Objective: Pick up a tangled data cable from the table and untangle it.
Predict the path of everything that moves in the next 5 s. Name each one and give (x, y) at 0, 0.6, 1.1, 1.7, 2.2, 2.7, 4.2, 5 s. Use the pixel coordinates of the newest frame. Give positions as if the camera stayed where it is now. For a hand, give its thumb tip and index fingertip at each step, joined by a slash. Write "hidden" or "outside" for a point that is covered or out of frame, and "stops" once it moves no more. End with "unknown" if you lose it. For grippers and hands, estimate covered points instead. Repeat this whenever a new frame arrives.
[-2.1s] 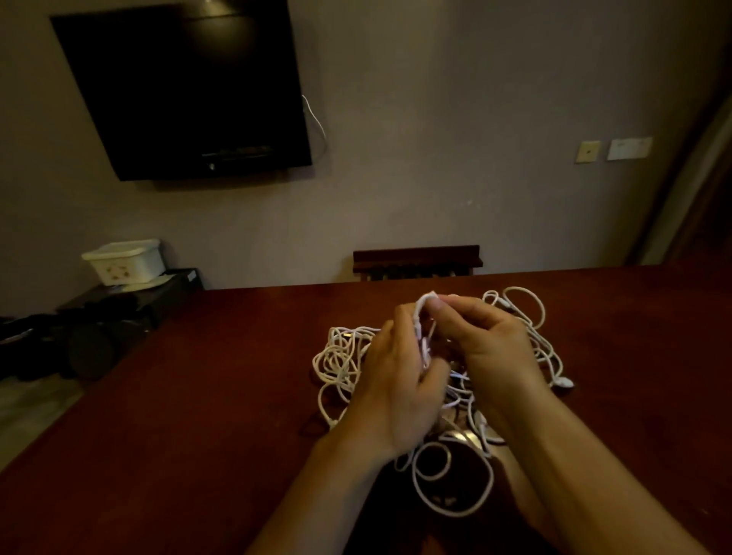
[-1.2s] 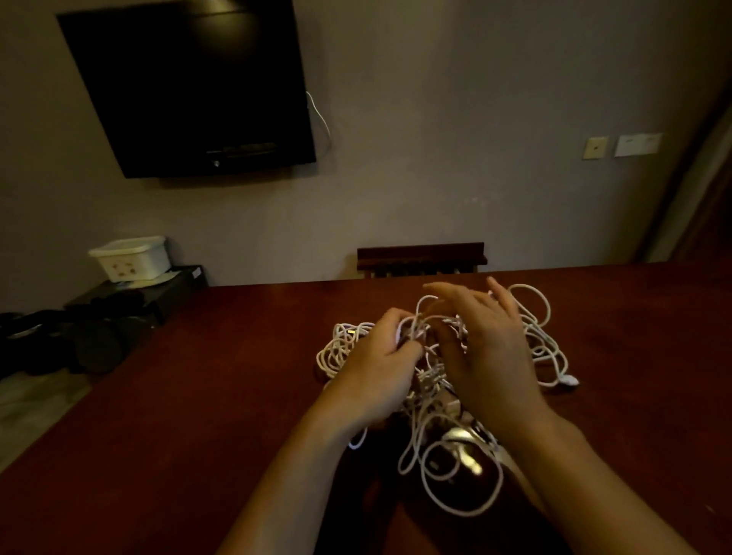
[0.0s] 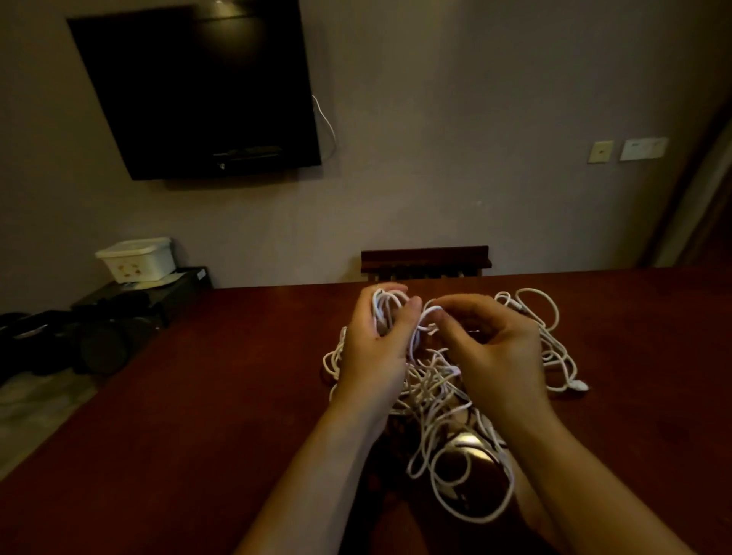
white data cable: (395, 315) (395, 319) (389, 310) (412, 334) (356, 315) (355, 321) (376, 298) (386, 325)
left hand: (417, 295)/(418, 292) (372, 287)/(402, 290) (391, 295)/(408, 295) (425, 343)/(431, 296) (346, 274)/(366, 289) (356, 291)/(370, 323) (411, 281)/(425, 290) (409, 308)/(415, 332)
right hand: (436, 318)/(434, 303) (413, 332)/(424, 345) (417, 327)/(416, 348) (420, 333)/(408, 326) (400, 347)/(394, 359) (409, 359)/(411, 343) (414, 317)/(397, 305) (420, 340)/(421, 330)

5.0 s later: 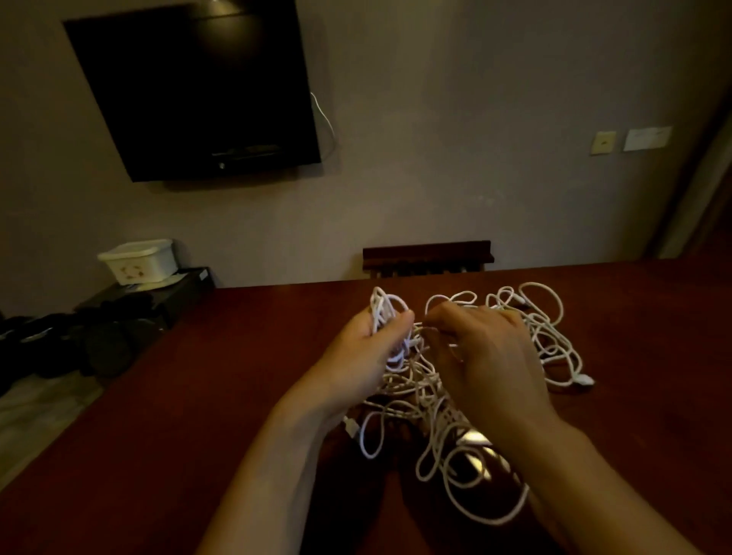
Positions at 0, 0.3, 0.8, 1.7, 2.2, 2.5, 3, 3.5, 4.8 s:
white data cable: (389, 323) (392, 324) (422, 301) (389, 323) (384, 325) (363, 339) (371, 322) (401, 311) (373, 307)
left hand: (411, 305)/(418, 329) (433, 322)/(418, 326) (423, 304)/(378, 276) (396, 313)/(397, 280) (384, 272)/(397, 273) (337, 264)/(359, 306) (336, 271)/(400, 307) (380, 279)/(440, 309) (353, 280)/(413, 283)
right hand: (423, 337)/(424, 327) (430, 333)/(417, 316) (444, 295)/(430, 291) (424, 332)/(423, 321) (407, 345)/(411, 345) (379, 355)/(370, 356) (381, 348)/(353, 349) (406, 325)/(387, 359) (413, 316)/(387, 320)

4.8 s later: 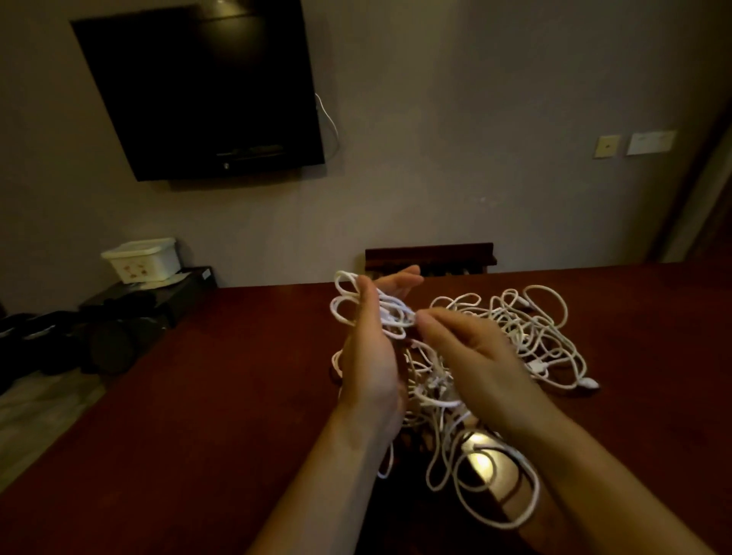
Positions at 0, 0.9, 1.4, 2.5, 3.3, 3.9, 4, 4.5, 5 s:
white data cable: (380, 308) (440, 327) (418, 333) (394, 316) (372, 301) (390, 329) (387, 324) (398, 324) (408, 326)
left hand: (359, 280)/(419, 284) (428, 348)/(445, 303) (414, 319)/(421, 311) (382, 276)/(397, 296) (366, 276)/(377, 281) (374, 281)/(416, 295) (363, 279)/(412, 288) (385, 282)/(406, 300) (445, 311)/(444, 320)
right hand: (420, 317)/(394, 321) (430, 329)/(414, 320) (429, 331)/(425, 316) (412, 326)/(419, 289) (404, 334)/(434, 294) (443, 319)/(435, 297) (441, 321)/(430, 304) (435, 322)/(425, 311) (440, 317)/(432, 302)

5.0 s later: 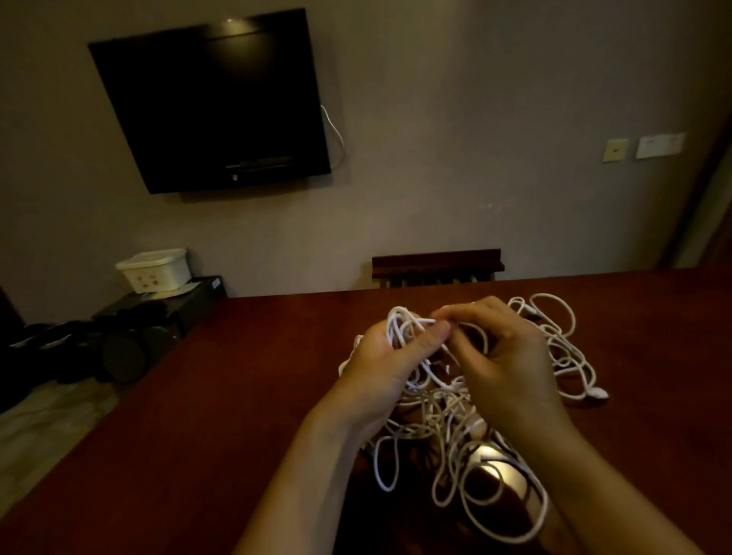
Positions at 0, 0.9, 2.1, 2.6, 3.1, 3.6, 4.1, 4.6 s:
white data cable: (412, 338) (409, 316) (429, 338) (433, 333) (388, 323) (362, 327) (380, 329) (395, 323)
left hand: (448, 323)/(448, 331) (418, 288)/(436, 309) (421, 335)/(406, 270) (435, 350)/(433, 322) (444, 324)/(425, 335) (343, 283)/(378, 306) (353, 287)/(410, 286) (412, 288)/(362, 276)
right hand: (443, 328)/(435, 313) (440, 317)/(430, 302) (443, 339)/(432, 342) (431, 331)/(418, 322) (418, 344)/(395, 328) (394, 376)/(391, 354) (416, 337)/(394, 325) (419, 331)/(400, 314)

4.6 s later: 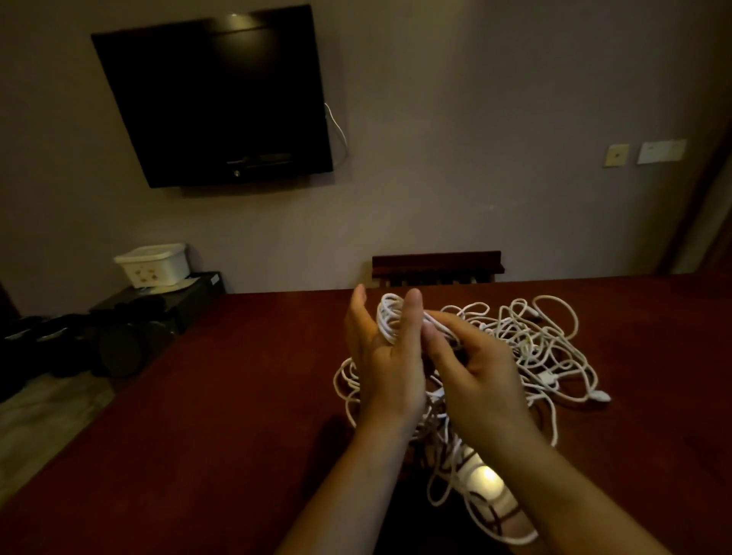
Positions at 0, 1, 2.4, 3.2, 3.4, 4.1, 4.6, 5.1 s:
white data cable: (400, 320) (404, 323) (404, 323) (411, 332) (411, 333) (430, 342) (433, 338) (419, 325)
left hand: (420, 285)/(367, 273) (402, 300)/(436, 314) (400, 289)/(412, 337) (408, 294)/(445, 324) (398, 291)/(448, 305) (412, 298)/(476, 326) (409, 285)/(462, 305) (401, 281)/(448, 336)
right hand: (425, 329)/(405, 312) (448, 340)/(416, 316) (426, 344)/(415, 334) (434, 335)/(420, 303) (441, 334)/(424, 309) (428, 353)/(421, 317) (430, 331)/(419, 310) (423, 334)/(405, 319)

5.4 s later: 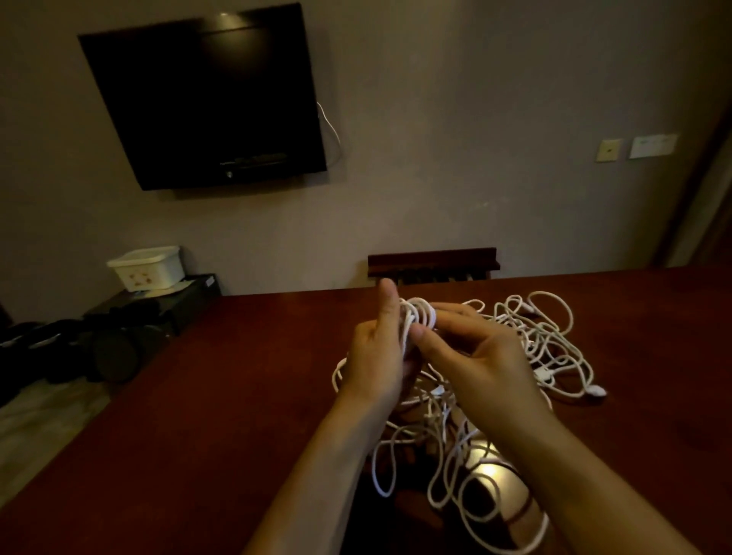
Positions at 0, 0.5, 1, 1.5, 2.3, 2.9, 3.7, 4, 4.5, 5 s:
white data cable: (413, 325) (369, 333) (369, 344) (403, 349) (377, 330) (402, 347) (439, 340) (435, 330) (435, 337) (447, 342)
left hand: (398, 282)/(441, 335) (354, 274)/(385, 328) (377, 292)/(379, 323) (422, 305)/(435, 321) (405, 294)/(405, 341) (376, 317)/(387, 339) (415, 315)/(404, 313) (391, 289)/(422, 313) (411, 301)/(414, 318) (423, 308)/(438, 345)
right hand: (417, 332)/(405, 311) (425, 322)/(397, 307) (388, 380)/(391, 350) (429, 347)/(418, 322) (434, 321)/(414, 325) (403, 367)/(396, 357) (440, 323)/(427, 331) (448, 316)/(436, 318) (443, 317)/(431, 328) (446, 320)/(435, 322)

